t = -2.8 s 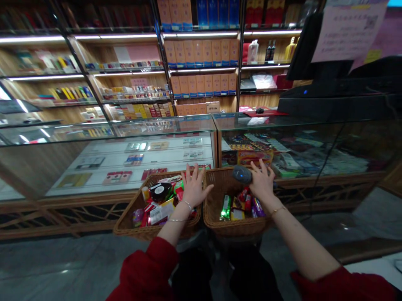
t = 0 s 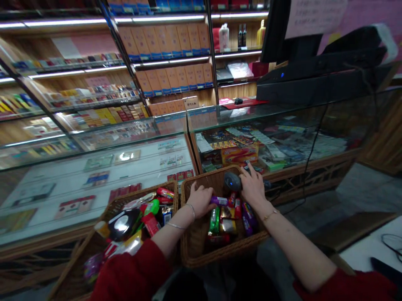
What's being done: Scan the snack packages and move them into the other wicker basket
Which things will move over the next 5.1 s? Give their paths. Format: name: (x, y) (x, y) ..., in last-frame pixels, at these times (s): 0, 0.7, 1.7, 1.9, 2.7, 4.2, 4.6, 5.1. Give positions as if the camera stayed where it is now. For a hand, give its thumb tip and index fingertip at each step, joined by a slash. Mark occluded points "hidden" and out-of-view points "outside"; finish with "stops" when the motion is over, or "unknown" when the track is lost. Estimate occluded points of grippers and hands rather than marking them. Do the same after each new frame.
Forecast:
gray handheld barcode scanner: (237, 182) (225, 186) (224, 192) (224, 192) (224, 193) (225, 189) (222, 190) (214, 194)
slim purple candy pack: (218, 201) (199, 186) (199, 186) (199, 185) (200, 186) (200, 186) (198, 185) (183, 190)
left hand: (216, 206)/(214, 198) (197, 194)/(195, 186) (196, 193)/(194, 185) (195, 193)/(194, 185) (194, 193)/(195, 186) (195, 194)/(194, 184) (192, 195)/(191, 184) (175, 201)/(175, 190)
right hand: (245, 185)/(239, 179) (235, 189)/(225, 183) (233, 194)/(224, 190) (233, 194)/(224, 190) (232, 195)/(224, 191) (233, 192)/(224, 182) (232, 193)/(221, 182) (225, 197)/(213, 186)

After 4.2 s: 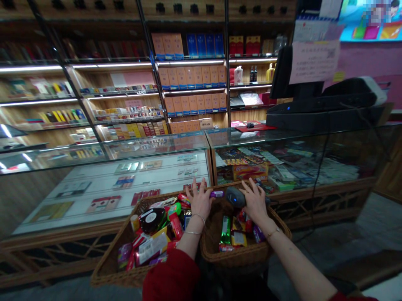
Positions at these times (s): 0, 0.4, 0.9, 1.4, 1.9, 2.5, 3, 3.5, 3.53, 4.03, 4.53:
gray handheld barcode scanner: (239, 197) (237, 197) (230, 199) (227, 200) (230, 201) (235, 199) (243, 197) (242, 201) (243, 201) (246, 200) (246, 198)
slim purple candy pack: (216, 194) (214, 193) (202, 195) (187, 197) (186, 202) stops
red candy pack: (227, 248) (227, 248) (227, 248) (227, 248) (227, 248) (227, 248) (227, 248) (227, 248) (227, 248) (236, 242) (236, 242)
left hand: (213, 199)/(212, 191) (210, 199)/(210, 190) (197, 202)/(197, 193) (179, 203)/(181, 192) (178, 202)/(175, 189) (192, 201)/(186, 188) (218, 207)/(214, 190) (226, 234)/(226, 219) (227, 236)/(227, 221) (229, 261)/(231, 252) (230, 250)/(232, 246)
right hand: (247, 201)/(238, 191) (246, 201)/(236, 191) (240, 203)/(229, 193) (237, 205)/(227, 195) (239, 206)/(230, 195) (244, 204)/(235, 194) (252, 202)/(243, 193) (249, 199)/(244, 198) (250, 199)/(245, 198) (252, 199)/(248, 197) (251, 198)/(248, 196)

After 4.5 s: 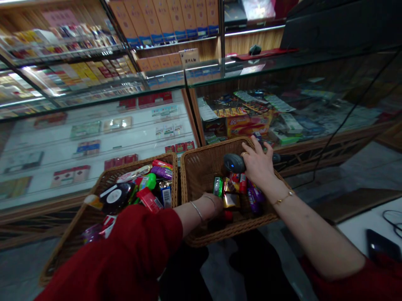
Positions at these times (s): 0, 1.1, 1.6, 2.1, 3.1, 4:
gray handheld barcode scanner: (239, 163) (236, 156) (223, 167) (222, 169) stops
red candy pack: (225, 216) (199, 163) (193, 163) stops
left hand: (218, 216)/(221, 210) (188, 168)/(196, 157) (180, 168)/(191, 155) (180, 166)/(189, 157) (184, 167)/(191, 158) (183, 168)/(191, 159)
right hand: (246, 163)/(241, 160) (246, 160)/(238, 152) (234, 170)/(225, 164) (231, 172)/(222, 166) (229, 173)/(222, 169) (229, 175)/(220, 169)

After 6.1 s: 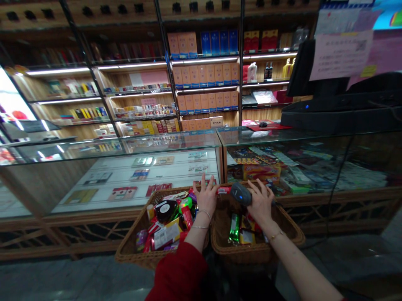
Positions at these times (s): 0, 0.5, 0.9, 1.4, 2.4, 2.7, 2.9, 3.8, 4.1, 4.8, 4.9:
gray handheld barcode scanner: (245, 195) (242, 194) (238, 195) (239, 199) (247, 197) (256, 193) (259, 191) (258, 192) (259, 192) (260, 190) (260, 188)
red candy pack: (222, 190) (217, 194) (208, 197) (180, 206) (145, 238) stops
shiny green snack pack: (234, 228) (234, 228) (234, 228) (234, 228) (234, 228) (234, 228) (234, 228) (239, 224) (239, 224) (241, 205) (241, 199)
left hand: (215, 193)/(220, 186) (208, 197)/(214, 189) (198, 201)/(203, 192) (169, 214)/(174, 199) (184, 202)/(176, 187) (216, 201)/(209, 184) (230, 205)/(223, 188) (246, 230)/(237, 217) (248, 232)/(237, 222) (239, 211)/(236, 205) (238, 205)/(235, 199)
right hand: (250, 199)/(245, 192) (249, 198)/(242, 191) (245, 199)/(238, 193) (243, 202)/(239, 197) (254, 201)/(249, 195) (263, 197)/(257, 191) (266, 195)/(261, 190) (266, 196)/(260, 191) (265, 196)/(260, 189) stops

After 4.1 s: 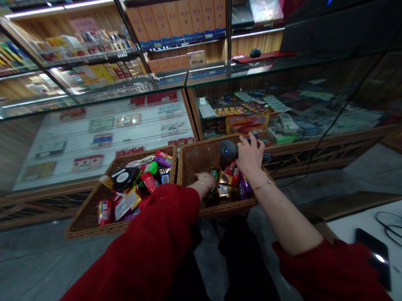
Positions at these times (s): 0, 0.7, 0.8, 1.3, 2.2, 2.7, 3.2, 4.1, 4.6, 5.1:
gray handheld barcode scanner: (233, 150) (235, 148) (235, 146) (227, 150) (220, 159) stops
shiny green snack pack: (214, 181) (214, 166) (212, 160) (192, 156) stops
left hand: (223, 188)/(213, 179) (212, 171)/(210, 166) (210, 167)/(208, 160) (184, 162)/(190, 152) stops
right hand: (240, 154)/(235, 147) (242, 153)/(237, 146) (243, 153)/(238, 145) (234, 156)/(229, 148) (228, 163)/(222, 157) (226, 163)/(220, 158) stops

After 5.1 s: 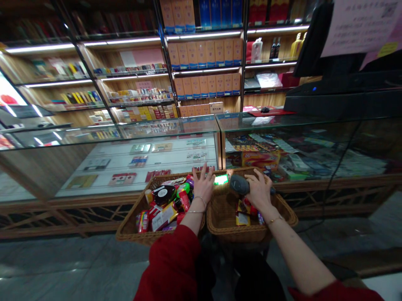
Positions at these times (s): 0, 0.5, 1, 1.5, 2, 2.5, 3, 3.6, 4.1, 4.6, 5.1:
gray handheld barcode scanner: (243, 185) (243, 182) (243, 181) (240, 178) (239, 179) (237, 181) (239, 185) (239, 184) (241, 184) (253, 174) (260, 175)
shiny green snack pack: (220, 180) (220, 179) (220, 179) (218, 177) (216, 176) (209, 177) (190, 182) (155, 200) (149, 215) stops
left hand: (213, 184)/(218, 177) (213, 184)/(217, 177) (213, 183)/(217, 177) (212, 183)/(215, 175) (211, 183)/(212, 174) (205, 186)/(203, 177) (189, 190)/(185, 185) (159, 197)/(142, 190) (175, 193)/(158, 182) (208, 183)/(196, 168) (234, 184)/(227, 169)
right hand: (250, 189)/(244, 184) (251, 187)/(245, 182) (251, 186)/(245, 181) (247, 182)/(241, 177) (246, 183)/(240, 178) (243, 184)/(238, 180) (243, 186)/(239, 183) (243, 186)/(240, 183) (244, 186)/(241, 182) (259, 180)/(253, 173) (267, 179)/(262, 173)

